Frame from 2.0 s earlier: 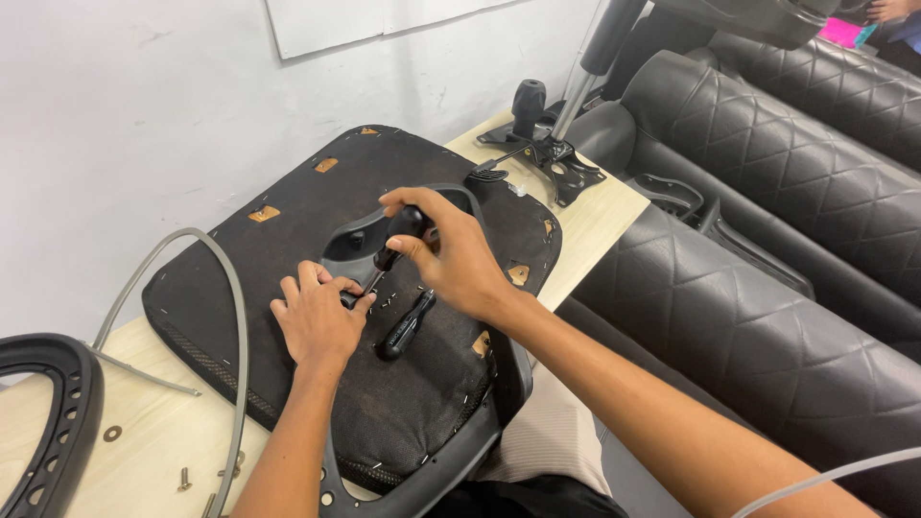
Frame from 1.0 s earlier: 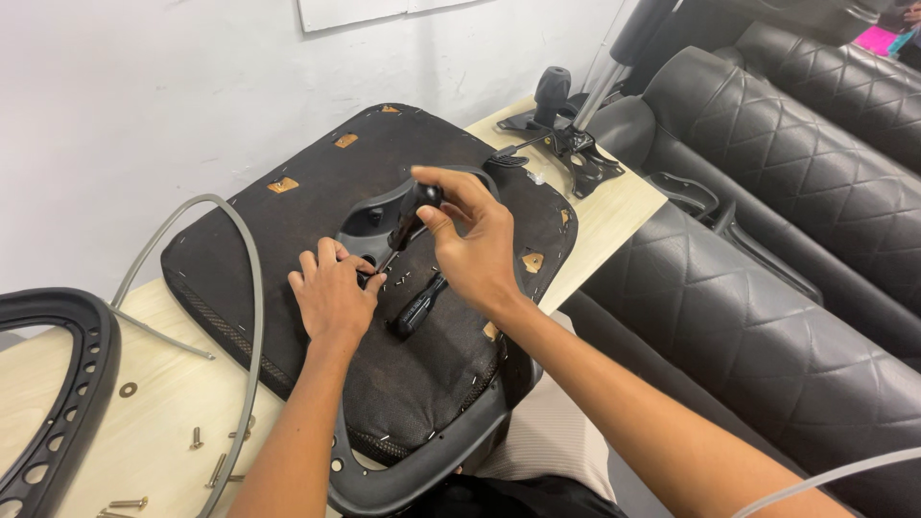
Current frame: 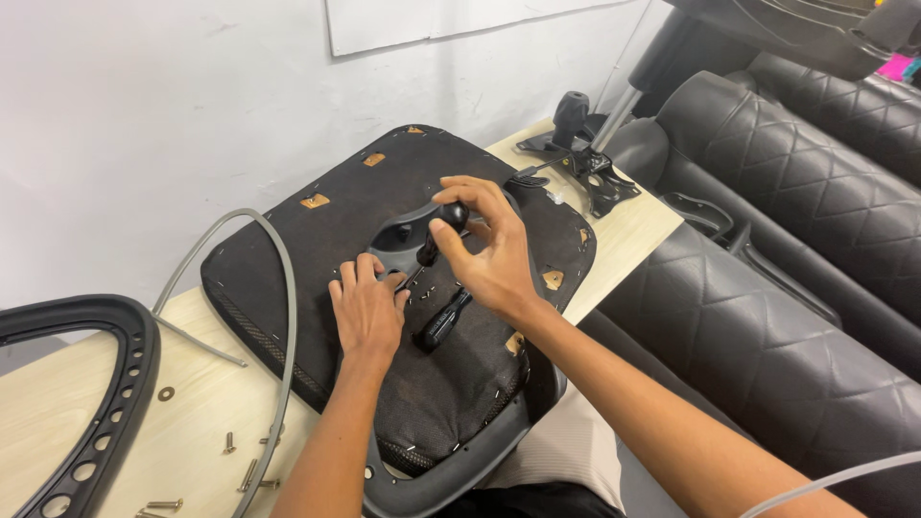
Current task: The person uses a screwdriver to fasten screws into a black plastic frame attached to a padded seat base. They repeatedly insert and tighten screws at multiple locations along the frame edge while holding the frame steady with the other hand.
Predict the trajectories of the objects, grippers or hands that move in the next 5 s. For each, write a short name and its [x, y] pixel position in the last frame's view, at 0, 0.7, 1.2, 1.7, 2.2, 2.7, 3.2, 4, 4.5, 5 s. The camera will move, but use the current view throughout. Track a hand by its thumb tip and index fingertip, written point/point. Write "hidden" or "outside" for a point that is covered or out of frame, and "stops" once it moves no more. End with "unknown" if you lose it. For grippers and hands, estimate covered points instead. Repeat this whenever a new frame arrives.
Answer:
right hand: [437, 225]/[437, 201] [429, 221]/[437, 185] [437, 211]/[440, 186] [427, 203]/[424, 190] [433, 196]/[425, 186] [461, 164]/[458, 223] [436, 179]/[446, 214] [467, 159]/[452, 198] [446, 159]/[433, 203] [447, 158]/[439, 204]

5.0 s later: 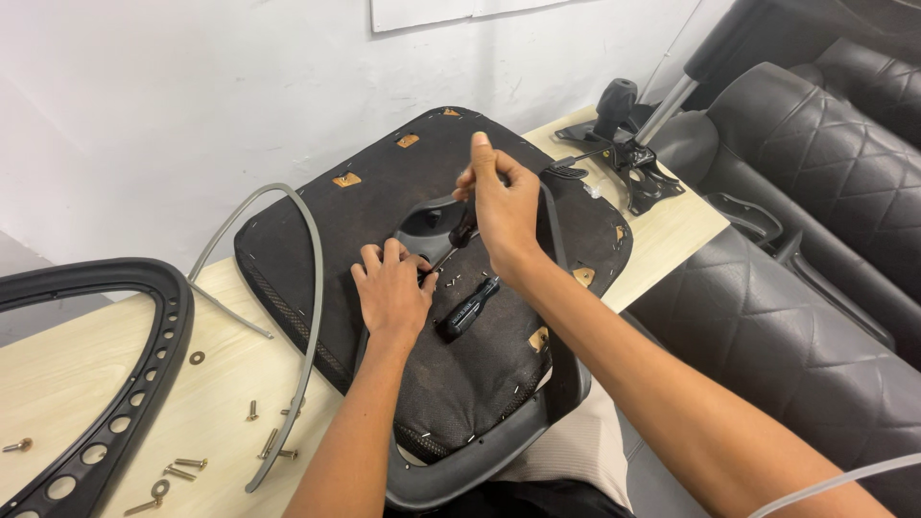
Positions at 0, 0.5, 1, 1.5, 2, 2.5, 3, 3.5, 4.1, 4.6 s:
right hand: [480, 139]/[468, 188] [474, 145]/[457, 192] [459, 179]/[508, 179] [460, 207]/[477, 196] [429, 198]/[436, 192] [435, 208]/[445, 183] [485, 241]/[474, 207] [453, 209]/[463, 165] [468, 200]/[455, 154] [471, 193]/[465, 164]

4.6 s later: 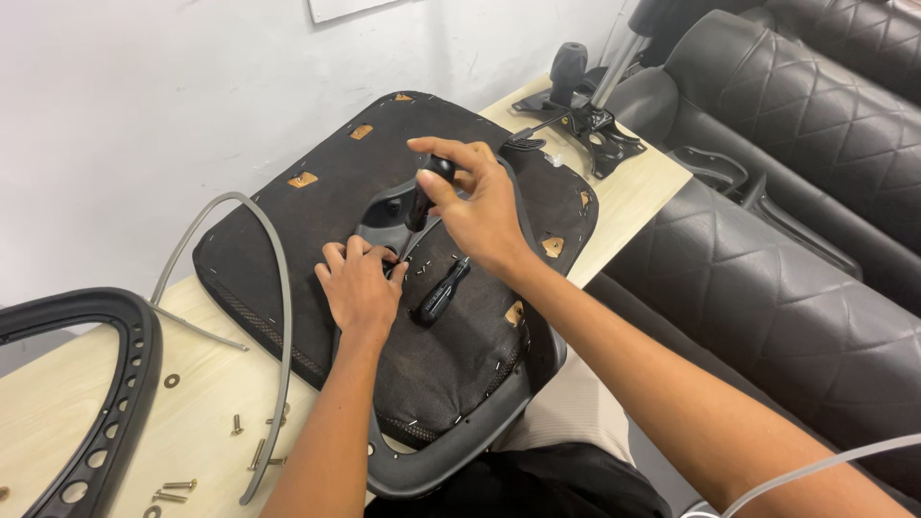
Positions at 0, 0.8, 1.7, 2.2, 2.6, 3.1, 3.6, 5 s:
large black-handled screwdriver: [422, 204] [423, 202] [422, 199] [421, 199] [411, 200] [422, 197] [418, 203] [497, 245]
right hand: [424, 177]/[413, 148] [415, 172]/[413, 153] [421, 164]/[429, 139] [419, 167]/[411, 136] [424, 178]/[392, 138] [438, 175]/[415, 118] [437, 174]/[413, 130] [501, 151]/[503, 163]

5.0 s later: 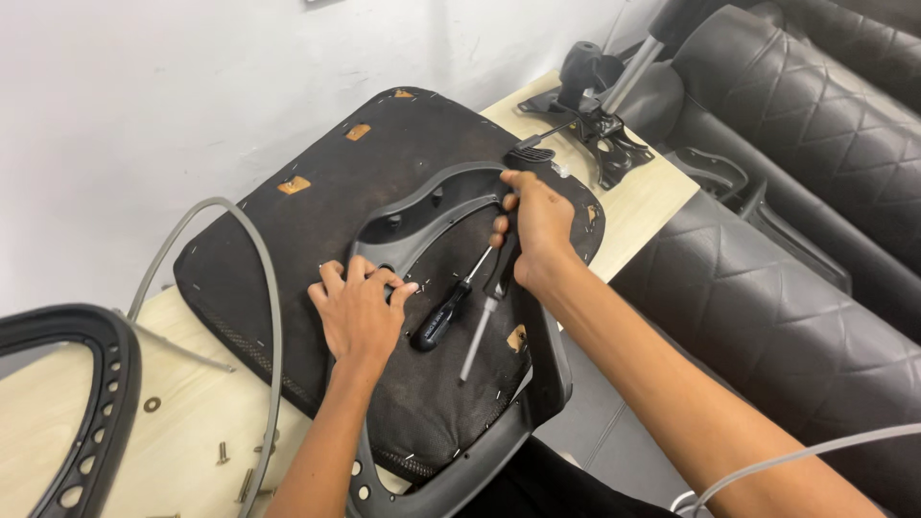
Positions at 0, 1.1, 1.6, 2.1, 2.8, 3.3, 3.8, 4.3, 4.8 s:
large black-handled screwdriver: [499, 276] [540, 318] [498, 237] [570, 273] [586, 237] [572, 223] [573, 228] [584, 230] [597, 217]
small metal screw: hidden [449, 267] [464, 241] [468, 215] hidden hidden hidden hidden hidden
left hand: [411, 288]/[394, 286] [427, 272]/[424, 270] [465, 243]/[456, 244] [465, 214]/[457, 216] stops
right hand: [509, 175]/[510, 188] [452, 270]/[466, 274] [468, 246]/[473, 235] [497, 236]/[494, 239] [512, 228]/[508, 225] [505, 233]/[505, 223] [508, 235]/[505, 232] [511, 240]/[503, 238] [516, 234]/[504, 227]

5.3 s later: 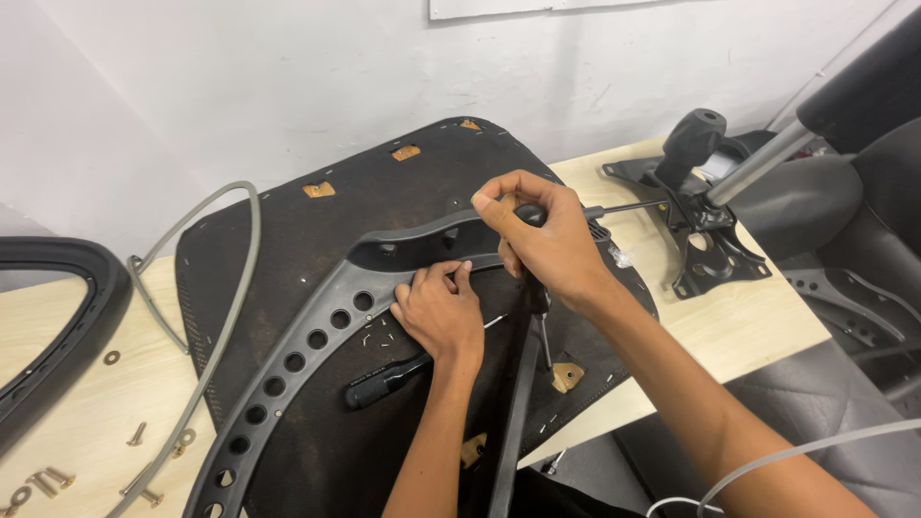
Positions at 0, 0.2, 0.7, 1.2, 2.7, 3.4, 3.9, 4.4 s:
large black-handled screwdriver: [537, 285] [546, 267] [529, 207] [518, 220] [532, 208] [515, 208] [505, 210] [497, 203]
right hand: [479, 201]/[481, 209] [506, 186]/[511, 175] [528, 160]/[546, 131] [499, 186]/[507, 184] [517, 200]/[566, 144] [498, 205]/[538, 150] [486, 208]/[518, 152] [488, 189]/[505, 150]

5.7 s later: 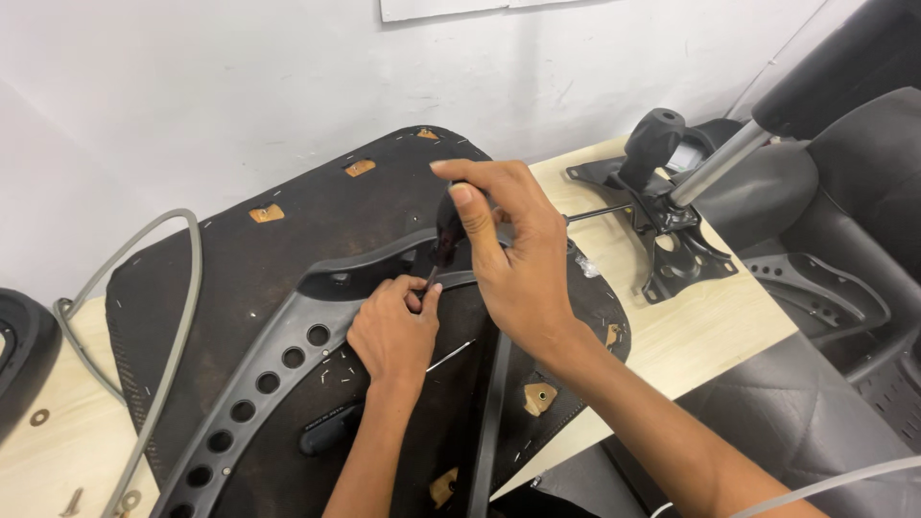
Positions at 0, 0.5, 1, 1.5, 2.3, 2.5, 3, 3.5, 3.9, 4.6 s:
large black-handled screwdriver: [448, 235] [436, 227] [424, 231] [429, 230] [418, 240] [413, 235] [443, 224] [443, 217] [447, 229] [414, 231]
right hand: [453, 186]/[439, 170] [409, 222]/[415, 172] [382, 249]/[387, 194] [425, 223]/[422, 178] [426, 249]/[387, 213] [404, 230]/[387, 198] [456, 191]/[419, 163] [456, 209]/[428, 150] [461, 220]/[429, 173] [404, 203]/[385, 160]

